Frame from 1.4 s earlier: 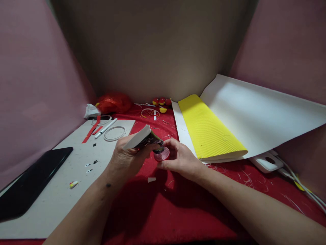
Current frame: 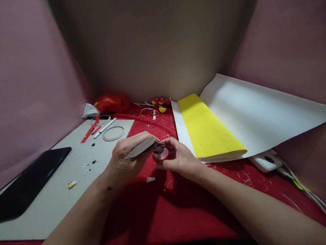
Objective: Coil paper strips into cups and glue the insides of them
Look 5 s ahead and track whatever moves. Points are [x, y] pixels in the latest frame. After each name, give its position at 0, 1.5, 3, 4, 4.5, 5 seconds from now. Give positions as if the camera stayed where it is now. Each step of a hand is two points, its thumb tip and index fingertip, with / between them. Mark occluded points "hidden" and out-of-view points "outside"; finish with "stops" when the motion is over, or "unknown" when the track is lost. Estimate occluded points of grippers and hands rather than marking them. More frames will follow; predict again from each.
black glue tube with white end: [147, 146] [146, 146] [143, 142] [139, 140] [127, 130] [138, 137]
left hand: [156, 145]/[158, 150] [156, 145]/[158, 150] [154, 143]/[154, 149] [151, 143]/[153, 145] [146, 135]/[142, 145] [151, 143]/[147, 151]
right hand: [156, 168]/[160, 148] [157, 168]/[160, 148] [157, 169]/[160, 146] [157, 169]/[161, 148] [164, 162]/[161, 144] [165, 164]/[160, 145]

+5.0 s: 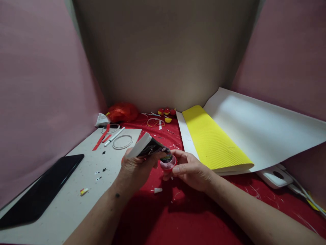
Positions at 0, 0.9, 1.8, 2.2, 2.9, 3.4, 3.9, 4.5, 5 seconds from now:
black glue tube with white end: [149, 148] [150, 146] [151, 155] [151, 157] [151, 161] [150, 162] [150, 161] [147, 159] [143, 156]
left hand: [161, 153]/[157, 161] [166, 156]/[161, 162] [166, 158]/[167, 160] [164, 161]/[167, 162] [164, 160]/[169, 163] [163, 158]/[167, 162] [163, 158]/[168, 160] [163, 159]/[168, 156] [161, 155]/[163, 154]

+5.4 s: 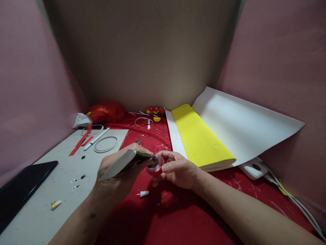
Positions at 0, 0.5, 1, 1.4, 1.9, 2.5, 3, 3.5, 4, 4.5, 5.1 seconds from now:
black glue tube with white end: [128, 162] [122, 159] [120, 154] [119, 153] [129, 159] [121, 154] [125, 150] [125, 147] [132, 154] [134, 161] [129, 160]
left hand: [147, 161]/[151, 160] [144, 157]/[145, 153] [144, 154]/[144, 154] [144, 152]/[143, 154] [146, 162]/[151, 159] [144, 155]/[143, 156] [146, 157]/[140, 165] [149, 155]/[144, 162] [150, 160]/[148, 164] [150, 163]/[153, 162] [151, 159]/[151, 162]
right hand: [162, 172]/[158, 163] [162, 171]/[157, 162] [163, 171]/[156, 162] [164, 171]/[157, 163] [163, 171]/[157, 163] [163, 170]/[156, 163] [167, 162]/[155, 164] stops

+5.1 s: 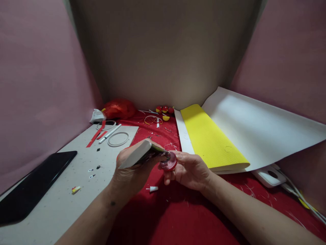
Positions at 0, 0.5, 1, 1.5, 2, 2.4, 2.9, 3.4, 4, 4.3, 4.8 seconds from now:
black glue tube with white end: [144, 154] [146, 155] [148, 156] [144, 156] [147, 159] [143, 157] [142, 155] [138, 153] [136, 151] [133, 148] [136, 139]
left hand: [164, 155]/[163, 158] [164, 157]/[164, 160] [163, 159]/[161, 164] [161, 155]/[163, 157] [164, 157]/[166, 160] [161, 156]/[164, 158] [161, 155]/[162, 158] [157, 155]/[160, 152] [159, 151]/[157, 152] [156, 149]/[149, 148] [160, 148]/[152, 153]

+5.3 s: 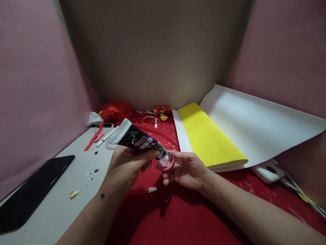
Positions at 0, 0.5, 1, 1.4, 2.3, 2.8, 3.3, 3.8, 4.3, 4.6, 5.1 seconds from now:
black glue tube with white end: [137, 139] [142, 147] [142, 150] [143, 154] [142, 155] [139, 154] [138, 156] [142, 157] [137, 157] [140, 157] [138, 154]
left hand: [159, 152]/[150, 158] [161, 156]/[156, 162] [159, 155]/[157, 159] [163, 156]/[160, 161] [160, 157]/[159, 159] [160, 156]/[159, 157] [161, 154]/[160, 157] [161, 157]/[161, 162] [158, 157]/[159, 156] stops

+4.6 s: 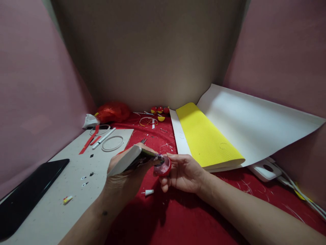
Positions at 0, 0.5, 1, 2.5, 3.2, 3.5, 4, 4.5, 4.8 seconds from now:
black glue tube with white end: [135, 159] [133, 157] [131, 158] [117, 145] [126, 139] [134, 143] [138, 150] [137, 153] [138, 153]
left hand: [157, 159]/[155, 161] [155, 157]/[153, 159] [155, 157]/[153, 158] [148, 152]/[143, 155] [150, 148]/[142, 151] [155, 154]/[149, 158] [156, 157]/[152, 161] stops
right hand: [167, 157]/[161, 164] [167, 157]/[161, 165] [167, 157]/[161, 164] [168, 156]/[160, 159] [169, 158]/[156, 154] [169, 157]/[158, 158] [169, 157]/[158, 159] stops

